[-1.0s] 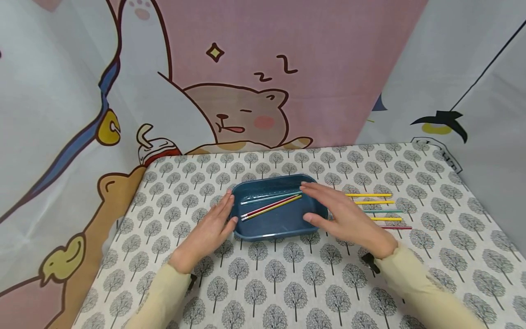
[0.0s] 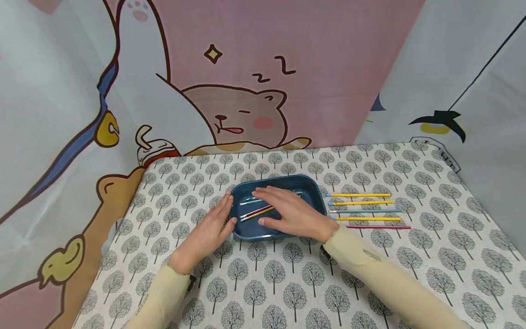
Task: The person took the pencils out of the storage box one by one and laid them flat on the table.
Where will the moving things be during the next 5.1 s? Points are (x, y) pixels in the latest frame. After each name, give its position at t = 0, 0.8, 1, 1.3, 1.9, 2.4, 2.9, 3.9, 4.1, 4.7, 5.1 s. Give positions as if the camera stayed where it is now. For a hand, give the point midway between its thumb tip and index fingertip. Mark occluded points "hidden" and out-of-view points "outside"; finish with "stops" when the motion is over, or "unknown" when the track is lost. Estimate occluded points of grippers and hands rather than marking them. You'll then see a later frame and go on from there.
yellow pencil with white eraser: (271, 208) (271, 208) (271, 208) (271, 208) (273, 211) (275, 214) (278, 219) (277, 217) (279, 216) (281, 209) (284, 207)
right hand: (261, 208) (257, 216) (257, 218) (258, 219) (260, 221) (263, 221) (265, 223) (267, 221) (267, 219) (271, 210) (274, 206)

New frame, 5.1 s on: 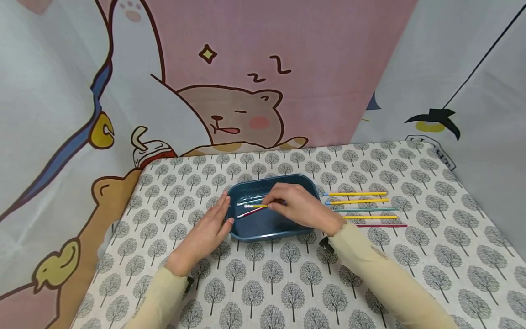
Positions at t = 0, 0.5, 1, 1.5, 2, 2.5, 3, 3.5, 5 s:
yellow pencil with white eraser: (280, 207) (287, 204) (301, 208) (320, 205) (339, 208) (355, 215) (366, 224) (369, 228) (370, 232)
right hand: (271, 207) (279, 204) (293, 208) (315, 208) (336, 210) (352, 215) (358, 225) (360, 230) (360, 233)

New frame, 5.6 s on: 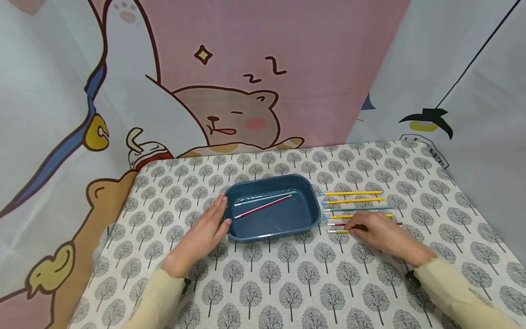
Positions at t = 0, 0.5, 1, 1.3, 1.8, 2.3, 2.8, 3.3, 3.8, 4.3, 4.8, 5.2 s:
right hand: (354, 232) (354, 233) (354, 233) (355, 233) (356, 218) (326, 205) (291, 205) (264, 206) (252, 210) (249, 212) (250, 211) (253, 214)

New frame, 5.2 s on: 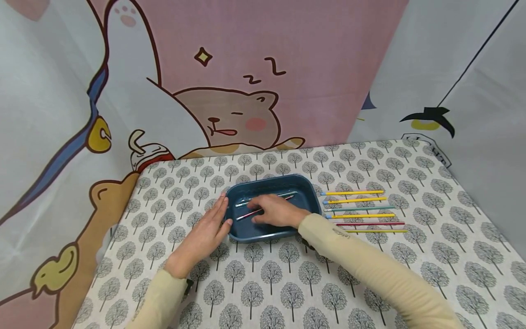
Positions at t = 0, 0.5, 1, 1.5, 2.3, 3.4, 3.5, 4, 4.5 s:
red pencil with white eraser: (265, 207) (268, 212) (270, 214) (272, 214) (272, 207) (285, 195) (288, 194) (307, 195) (327, 200)
right hand: (254, 214) (259, 217) (263, 219) (264, 220) (263, 208) (277, 194) (281, 193) (301, 195) (321, 200)

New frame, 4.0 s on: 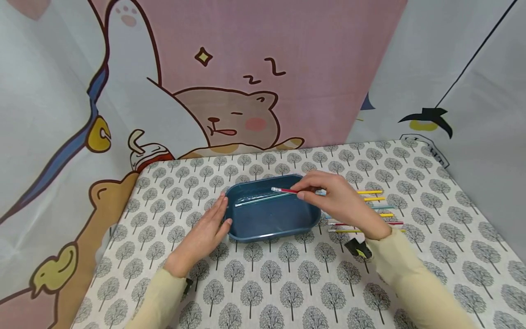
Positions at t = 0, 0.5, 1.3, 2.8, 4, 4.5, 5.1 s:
red pencil with white eraser: (307, 195) (327, 200) (347, 215) (366, 226) (367, 238) stops
right hand: (301, 194) (321, 199) (342, 213) (356, 233) (355, 238) stops

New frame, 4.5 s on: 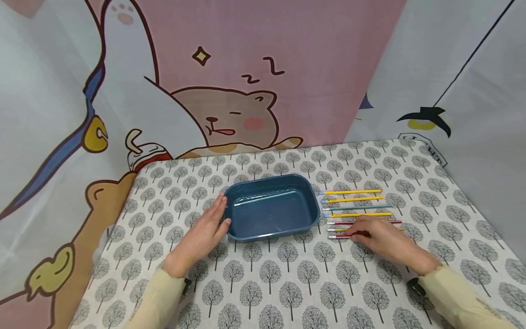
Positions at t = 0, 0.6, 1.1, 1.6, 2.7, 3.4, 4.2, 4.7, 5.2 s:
right hand: (354, 238) (355, 238) (356, 238) (355, 232) (292, 210) (260, 201) (247, 195) (247, 203) (250, 203)

